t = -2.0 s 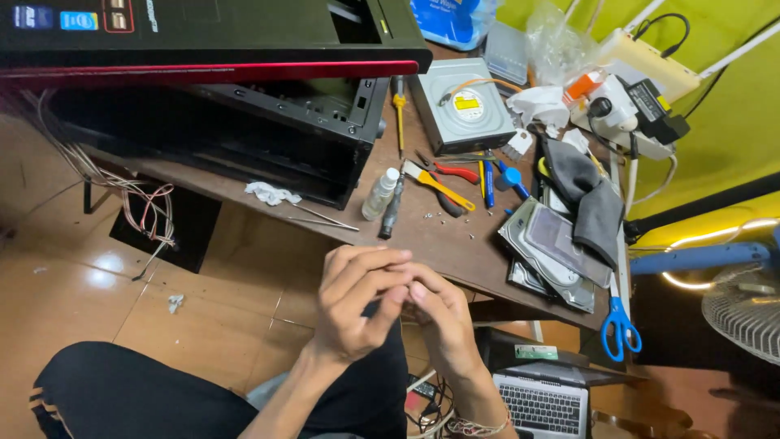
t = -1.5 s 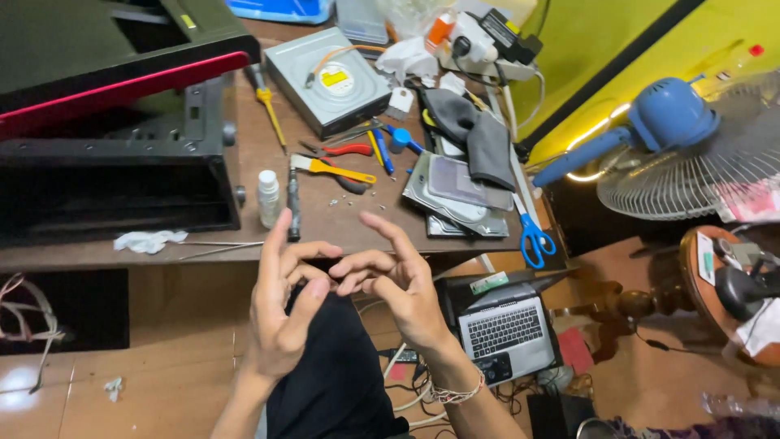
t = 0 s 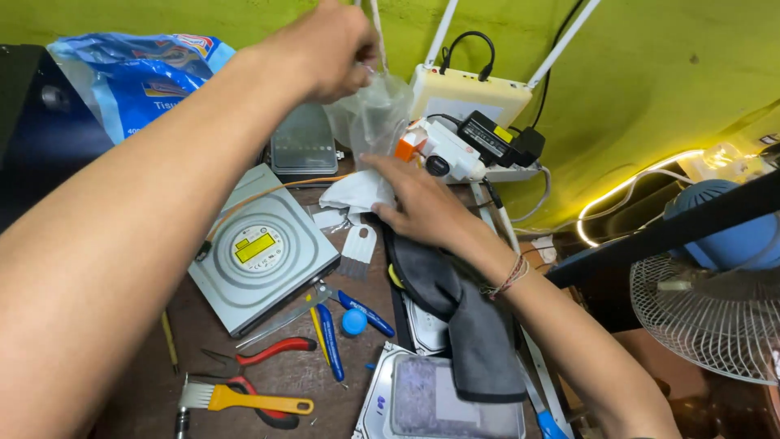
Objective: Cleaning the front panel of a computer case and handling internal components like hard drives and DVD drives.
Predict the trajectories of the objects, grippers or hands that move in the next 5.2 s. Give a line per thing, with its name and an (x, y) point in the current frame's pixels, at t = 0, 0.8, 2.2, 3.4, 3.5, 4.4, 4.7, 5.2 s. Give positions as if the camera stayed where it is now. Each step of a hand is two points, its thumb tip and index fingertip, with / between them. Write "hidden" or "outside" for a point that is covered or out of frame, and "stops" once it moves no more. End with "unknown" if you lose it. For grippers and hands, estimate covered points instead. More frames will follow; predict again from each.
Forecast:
gray and yellow cloth: (463, 311) (463, 311) (469, 230) hidden hidden hidden hidden hidden
clear plastic bag: (372, 116) (315, 116) (377, 149) stops
blue tissue pack: (140, 79) (170, 122) (193, 126) stops
left hand: (354, 80)/(355, 74) (169, 111)/(168, 84) (349, 221)/(350, 179) outside outside outside outside outside
right hand: (382, 210)/(366, 156) (346, 200)/(336, 166) (516, 271)/(517, 246) outside outside outside outside outside

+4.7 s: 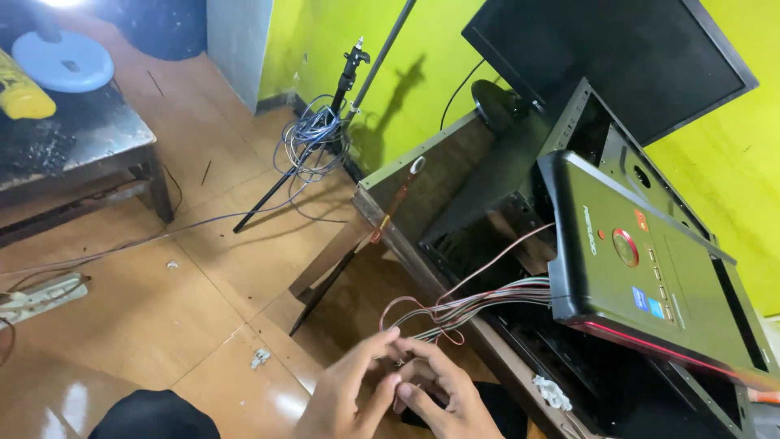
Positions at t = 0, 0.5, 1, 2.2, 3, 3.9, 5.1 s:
black and red computer front panel: (658, 268) (658, 268) (658, 268) (576, 214) (546, 233) (208, 324) (260, 310)
red toothbrush: (397, 201) (385, 189) (366, 313) (527, 367) (500, 344) (406, 355) (393, 350)
left hand: (394, 382)/(393, 334) (358, 235)/(366, 247) (388, 409)/(394, 408) (570, 293)/(655, 261) (499, 325)/(576, 295) outside/(210, 411) (239, 405)/(223, 358)
right hand: (405, 389)/(397, 345) (392, 357)/(384, 313) (392, 372)/(375, 356) (602, 437)/outside (572, 418)/(562, 423) (452, 421)/outside (367, 425)/(388, 416)

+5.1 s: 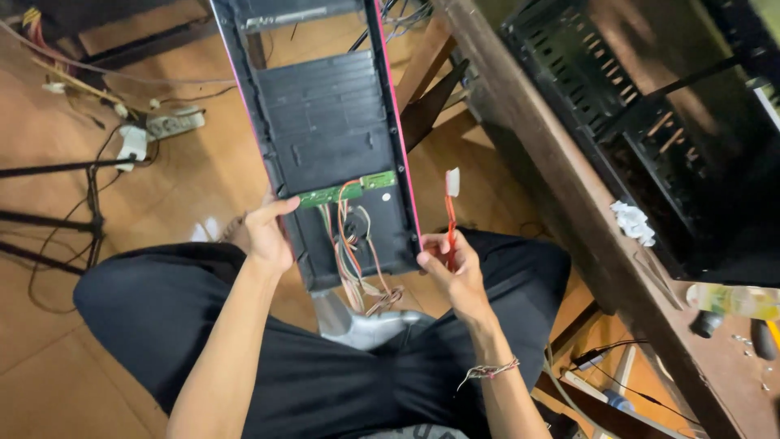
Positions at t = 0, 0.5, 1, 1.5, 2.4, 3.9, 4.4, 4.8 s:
black and red computer front panel: (327, 128) (324, 135) (322, 142) (323, 148) (360, 133) (393, 134) (367, 127) (358, 119)
red toothbrush: (451, 219) (439, 217) (441, 221) (464, 225) (516, 230) (388, 219) (379, 251) (382, 256)
left hand: (298, 205)/(287, 165) (295, 202)/(283, 159) (291, 225)/(292, 179) (310, 252)/(303, 193) (325, 219)/(338, 184) (348, 203)/(348, 172) (318, 182)/(342, 162) (318, 180)/(314, 149)
right hand: (418, 256)/(442, 254) (411, 250)/(432, 251) (414, 252)/(432, 252) (436, 253)/(455, 258) (521, 259)/(501, 260) (407, 257)/(398, 229) (407, 297)/(395, 265) (409, 291)/(396, 273)

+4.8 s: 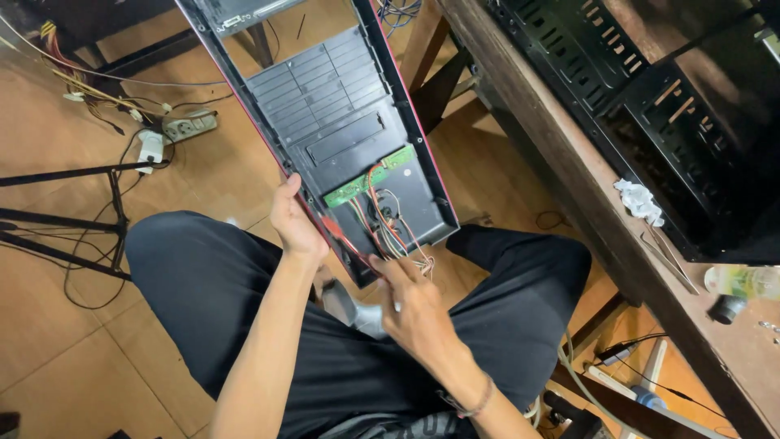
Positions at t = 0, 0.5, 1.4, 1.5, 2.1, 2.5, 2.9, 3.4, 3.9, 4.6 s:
black and red computer front panel: (329, 122) (310, 122) (337, 170) (342, 171) (309, 179) (310, 181) (323, 174) (320, 167) (328, 160) (378, 229)
red toothbrush: (353, 250) (490, 185) (492, 143) (493, 137) (412, 157) (288, 186) (310, 183) (402, 192) (425, 181) (470, 168)
left hand: (295, 182)/(291, 154) (303, 197)/(285, 152) (212, 128)/(214, 96) (213, 137)/(213, 93) (221, 144)/(223, 112) (232, 146)/(233, 114) (230, 141)/(230, 109) (213, 138)/(208, 103) (209, 136)/(202, 106) (356, 171)/(358, 140)
right hand: (380, 282)/(367, 265) (443, 202)/(459, 207) (463, 167)/(475, 164) (463, 165)/(474, 161) (414, 185)/(413, 190) (304, 211)/(306, 213) (325, 205)/(328, 209) (389, 207)/(400, 223) (383, 196)/(400, 198) (438, 205)/(455, 200)

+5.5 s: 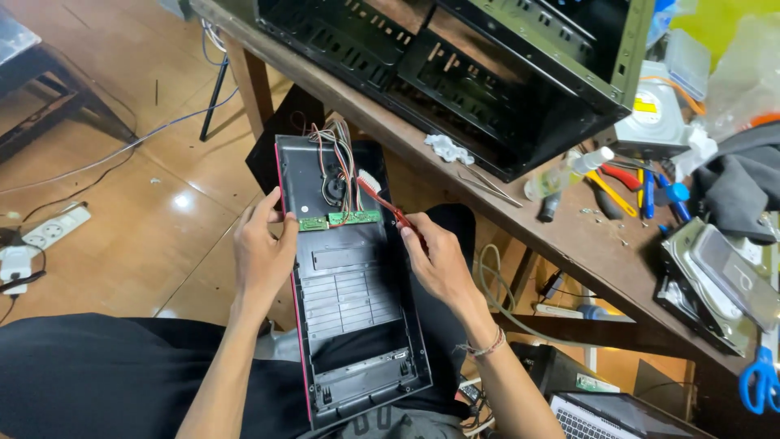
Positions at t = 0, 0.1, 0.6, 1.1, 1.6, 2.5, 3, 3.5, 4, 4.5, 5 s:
black and red computer front panel: (347, 278) (355, 281) (384, 280) (379, 282) (370, 265) (363, 268) (344, 269) (309, 276) (316, 277) (366, 279) (394, 289)
red toothbrush: (388, 205) (395, 210) (511, 196) (423, 131) (375, 85) stops
small crumpled white tissue: (448, 149) (448, 149) (448, 149) (448, 149) (448, 149) (413, 144) (428, 145) (307, 221) (431, 231) stops
small clear spray bottle: (565, 174) (565, 174) (565, 174) (565, 174) (565, 174) (565, 174) (565, 174) (565, 174) (565, 174) (565, 174) (545, 174)
left hand: (287, 218)/(277, 191) (296, 220)/(285, 193) (325, 220)/(309, 198) (314, 217)/(300, 195) (303, 208)/(288, 187) (293, 208)/(280, 187) (274, 213)/(261, 189) (228, 224)/(210, 197) (230, 228)/(212, 202) (304, 233)/(290, 205) (336, 232)/(325, 204)
right hand: (406, 228)/(399, 227) (426, 235)/(412, 231) (527, 224)/(527, 203) (449, 156)/(443, 140) (389, 118)/(387, 110) (401, 131)/(410, 112) (437, 156)/(435, 152) (335, 217)/(332, 207) (395, 207)/(406, 188) (554, 199)/(588, 188) (557, 176)/(595, 161)

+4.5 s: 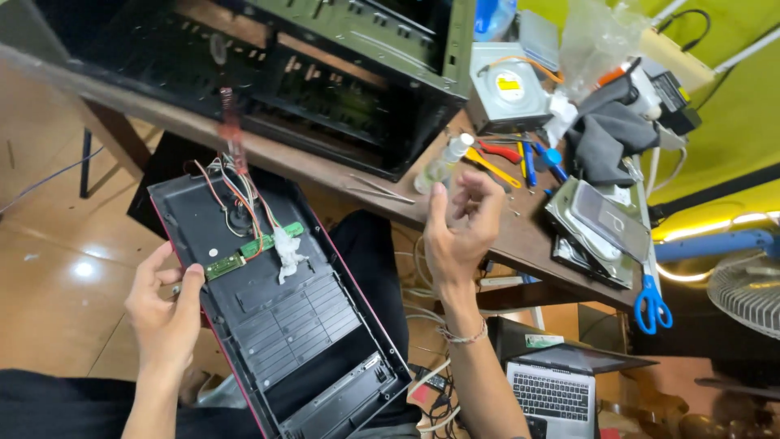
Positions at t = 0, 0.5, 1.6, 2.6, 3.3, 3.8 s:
black and red computer front panel: (280, 305) (312, 308) (253, 322) (188, 330) (191, 326) (206, 327)
small crumpled white tissue: (288, 254) (288, 254) (288, 254) (110, 312) outside outside
small clear spray bottle: (442, 163) (445, 159) (306, 234) (240, 235) (247, 233) (256, 235)
left hand: (196, 274)/(173, 246) (232, 265)/(214, 237) (133, 283)/(107, 260) (144, 282)/(146, 274) (38, 255)/(19, 260) (65, 287)/outside
right hand: (437, 188)/(462, 172) (435, 165)/(466, 144) (280, 259)/(295, 251) (214, 262)/(222, 253) (223, 258)/(230, 250) (232, 259)/(239, 252)

